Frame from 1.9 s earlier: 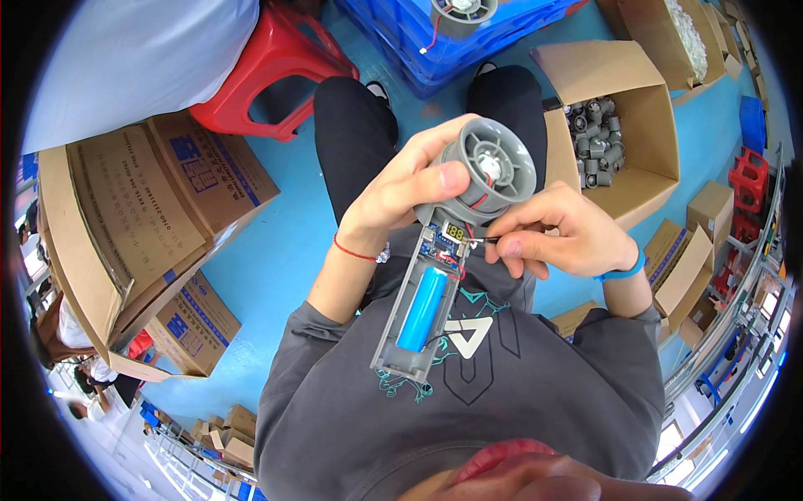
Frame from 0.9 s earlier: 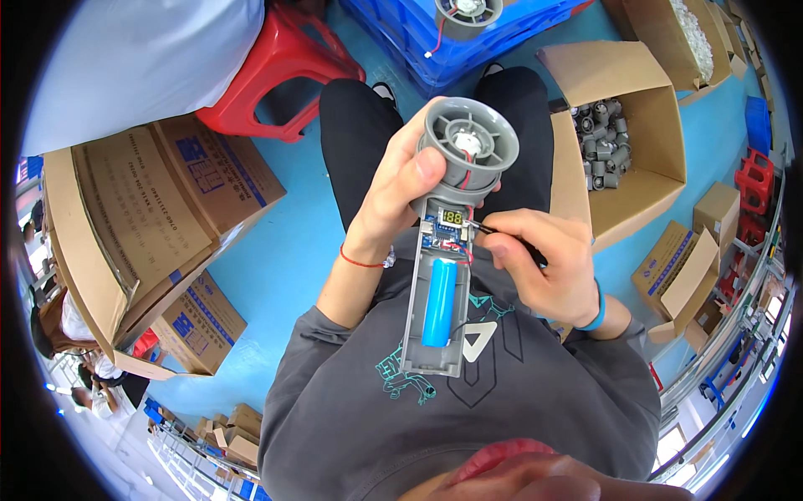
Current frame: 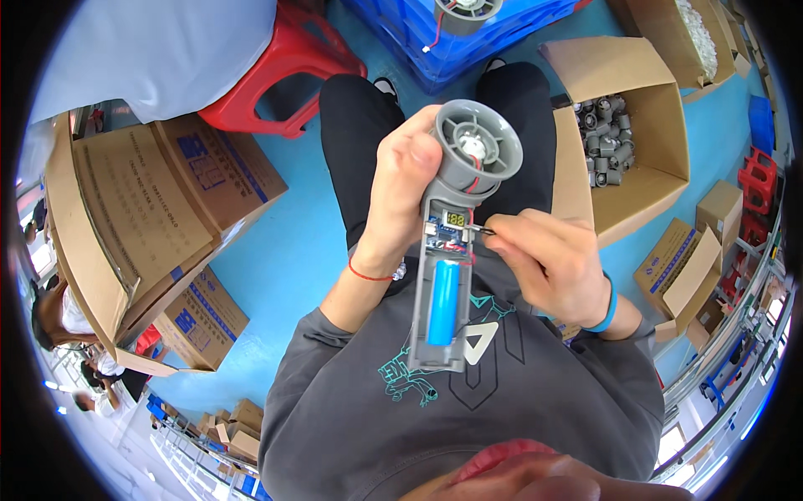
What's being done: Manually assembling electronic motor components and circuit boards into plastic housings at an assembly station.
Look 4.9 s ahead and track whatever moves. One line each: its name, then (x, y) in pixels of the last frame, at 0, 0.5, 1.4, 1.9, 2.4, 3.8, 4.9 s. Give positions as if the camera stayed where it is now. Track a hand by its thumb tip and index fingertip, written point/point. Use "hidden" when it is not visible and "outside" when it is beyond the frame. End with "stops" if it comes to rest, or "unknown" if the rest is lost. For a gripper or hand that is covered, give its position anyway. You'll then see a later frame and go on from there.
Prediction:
gray handheld fan housing with blue battery: (448, 244) (430, 231) (479, 204) (451, 223) (459, 283) (441, 263) (476, 289)
black tweezers: (489, 232) (484, 222) hidden hidden (532, 185) (542, 169) (507, 248)
gray round motor insert with wire: (477, 147) (450, 130) (444, 144) (444, 146) (457, 206) (420, 176) (452, 188)
left hand: (429, 132)/(480, 128) (396, 119)/(452, 118) (435, 141)/(447, 114) (425, 155)/(404, 96) (478, 299)/(454, 94) (407, 244)/(445, 102) (409, 250)/(470, 114)
right hand: (491, 242)/(495, 229) (480, 232)/(478, 217) (491, 138)/(473, 103) (439, 186)/(425, 104) (485, 256)/(446, 119) (540, 176)/(509, 152) (492, 256)/(492, 238)

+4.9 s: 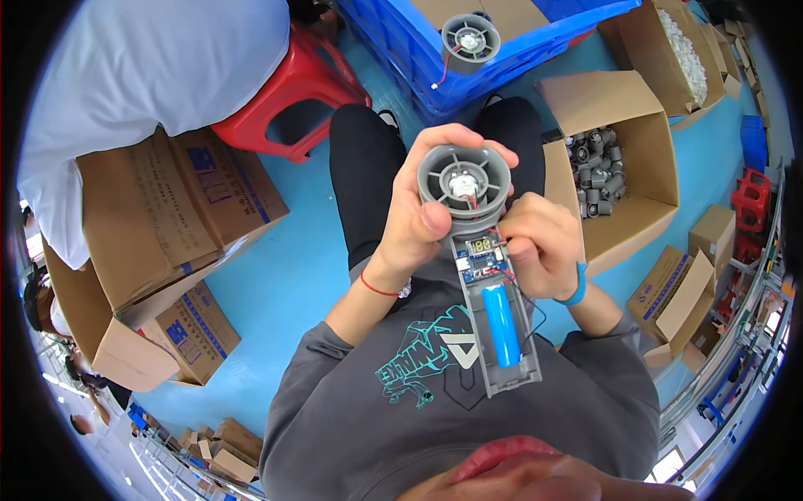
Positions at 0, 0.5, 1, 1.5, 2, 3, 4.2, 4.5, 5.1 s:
gray handheld fan housing with blue battery: (484, 266) (488, 255) (482, 239) (475, 254) (475, 284) (483, 331) (510, 286) (504, 283) (510, 277)
black tweezers: (507, 242) (538, 216) (517, 199) (548, 185) (540, 220) (525, 274) (562, 259) (551, 261) (557, 255)
gray round motor insert with wire: (464, 184) (462, 188) (458, 175) (473, 184) (503, 212) (513, 280) (524, 215) (516, 205) (512, 191)
left hand: (435, 222)/(476, 132) (486, 251)/(470, 136) (477, 199)/(460, 132) (465, 194)/(480, 136) (494, 220)/(516, 175) (508, 284)/(521, 282) (516, 250)/(527, 202) (508, 240)/(521, 190) (497, 225)/(515, 164)
right hand: (495, 247)/(494, 235) (506, 235)/(505, 224) (489, 213)/(486, 212) (499, 227)/(506, 168) (491, 261)/(485, 171) (502, 321)/(498, 256) (565, 254)/(563, 254) (540, 263)/(546, 258) (523, 256)/(526, 256)

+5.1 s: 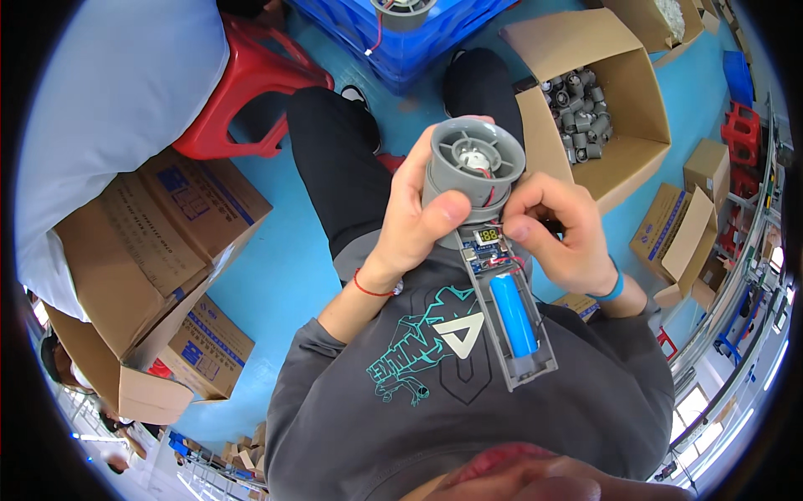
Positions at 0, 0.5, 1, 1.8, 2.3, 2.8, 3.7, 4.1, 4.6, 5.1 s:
gray handheld fan housing with blue battery: (489, 257) (488, 271) (480, 265) (482, 261) (472, 261) (472, 244) (454, 213) (451, 215) (461, 255) (676, 198)
black tweezers: (542, 223) (538, 232) (540, 230) (542, 228) (528, 237) (534, 211) (481, 187) (484, 161) hidden hidden
gray round motor insert with wire: (477, 158) (481, 177) (476, 182) (487, 188) (466, 185) (447, 173) (420, 154) (424, 181) (459, 208) (705, 172)
left hand: (461, 204)/(479, 124) (446, 222)/(468, 121) (449, 196)/(465, 131) (490, 256)/(486, 130) (474, 225)/(463, 151) (449, 194)/(443, 136) (436, 189)/(433, 109) (407, 165)/(407, 93) (460, 179)/(447, 135) (341, 104)/(395, 120)
right hand: (502, 230)/(507, 228) (507, 262)/(514, 240) (510, 237)/(510, 235) (502, 243)/(503, 233) (495, 274)/(503, 247) (524, 238)/(512, 207) (493, 171)/(431, 197) (497, 148)/(465, 164) (489, 133)/(471, 100) (622, 251)/(590, 230)

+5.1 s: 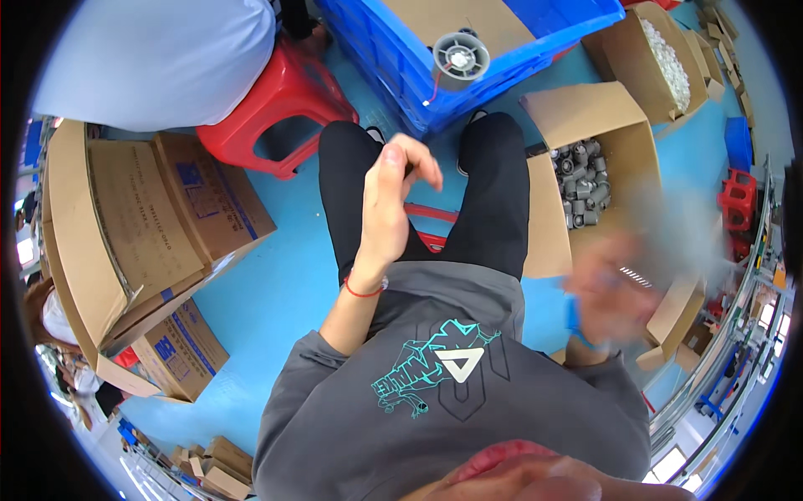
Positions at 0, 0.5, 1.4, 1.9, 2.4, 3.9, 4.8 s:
gray handheld fan housing with blue battery: (659, 257) (707, 390) (716, 238) (510, 239) (482, 240) (470, 232) (479, 227)
black tweezers: hidden hidden hidden (433, 166) (422, 176) (538, 224) (536, 202)
gray round motor insert with wire: (684, 235) (729, 426) (753, 228) (510, 182) (488, 181) (482, 160) (475, 165)
left hand: (393, 149)/(433, 172) (486, 287)/(494, 290) (461, 221)/(459, 240) (501, 239)/(491, 134) (467, 212)/(474, 150) (437, 183)/(475, 135) (490, 208)/(463, 136)
right hand: (611, 299)/(585, 283) (739, 332)/(727, 263) (717, 238)/(670, 174) (537, 223)/(480, 243) (532, 210)/(531, 180) (527, 245)/(528, 211) (509, 198)/(501, 211)

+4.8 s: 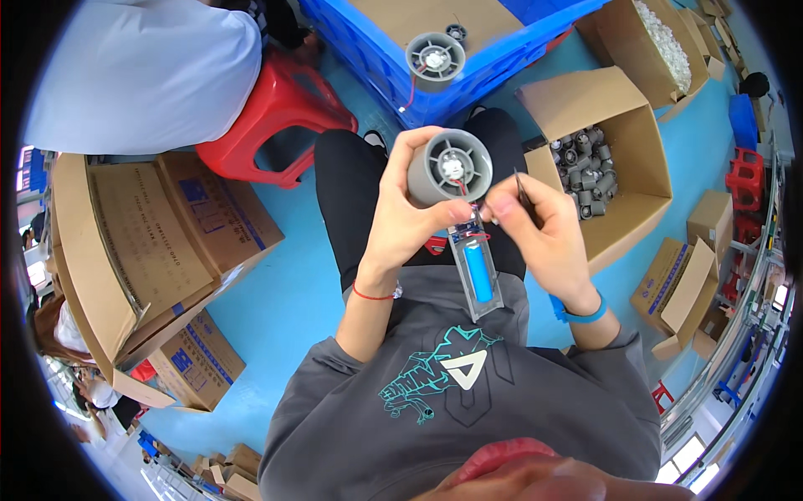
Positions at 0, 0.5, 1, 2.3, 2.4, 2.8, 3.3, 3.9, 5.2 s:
gray handheld fan housing with blue battery: (467, 230) (447, 291) (442, 326) (381, 205) (387, 206) (388, 205) (407, 224) (417, 226) (444, 240)
black tweezers: (526, 200) (522, 218) (520, 258) outside outside (495, 87) (478, 148) (498, 164) (498, 125)
gray round motor insert with wire: (455, 167) (477, 232) (476, 271) (453, 35) stops
gray round motor insert with wire: (434, 60) (434, 60) (434, 60) (434, 60) (434, 60) (433, 86) (439, 115) (445, 161) (459, 152)
left hand: (475, 210)/(447, 137) (482, 261)/(474, 213) (462, 283)/(457, 243) (353, 187)/(382, 156) (357, 184)/(386, 146) (358, 155)/(402, 130) (381, 171)/(411, 137) (396, 167)/(426, 136) (394, 168)/(468, 143)
right hand: (496, 198)/(490, 211) (493, 270)/(480, 201) (483, 316)/(467, 228) (410, 5)/outside (459, 54)/(403, 1) (477, 129)/(421, 54) (492, 159)/(415, 107) (493, 192)/(421, 140) (497, 204)/(432, 98)

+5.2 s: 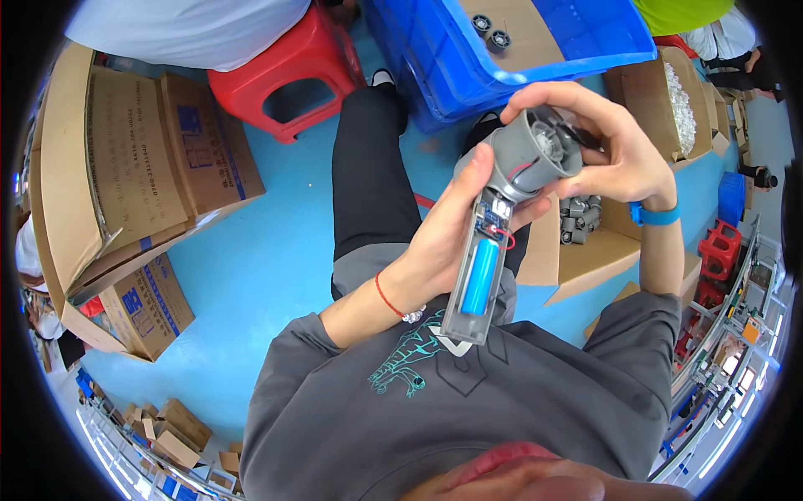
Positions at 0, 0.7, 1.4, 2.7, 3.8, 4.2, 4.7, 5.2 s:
gray handheld fan housing with blue battery: (493, 223) (495, 268) (514, 253) (529, 253) (524, 230) (516, 219) (502, 219) (500, 242)
black tweezers: (580, 134) (590, 165) (577, 247) (581, 223) (599, 209) (549, 219) (547, 225) (543, 235)
gray round motor insert with wire: (542, 145) (540, 188) (525, 159) (549, 158) (520, 151) (514, 161) (491, 166) (488, 182)
left hand: (470, 140)/(532, 141) (504, 238)/(532, 150) (510, 219)/(518, 128) (541, 209)/(542, 134) (523, 202)/(513, 124) (507, 201)/(508, 128) (489, 206)/(487, 133) (482, 226)/(489, 145)
right hand: (566, 199)/(520, 91) (578, 262)/(509, 142) (567, 259)/(566, 236) (560, 230)/(554, 228) (569, 242)/(558, 224) (519, 218)/(525, 199) (512, 239)/(512, 220) (532, 238)/(529, 234)

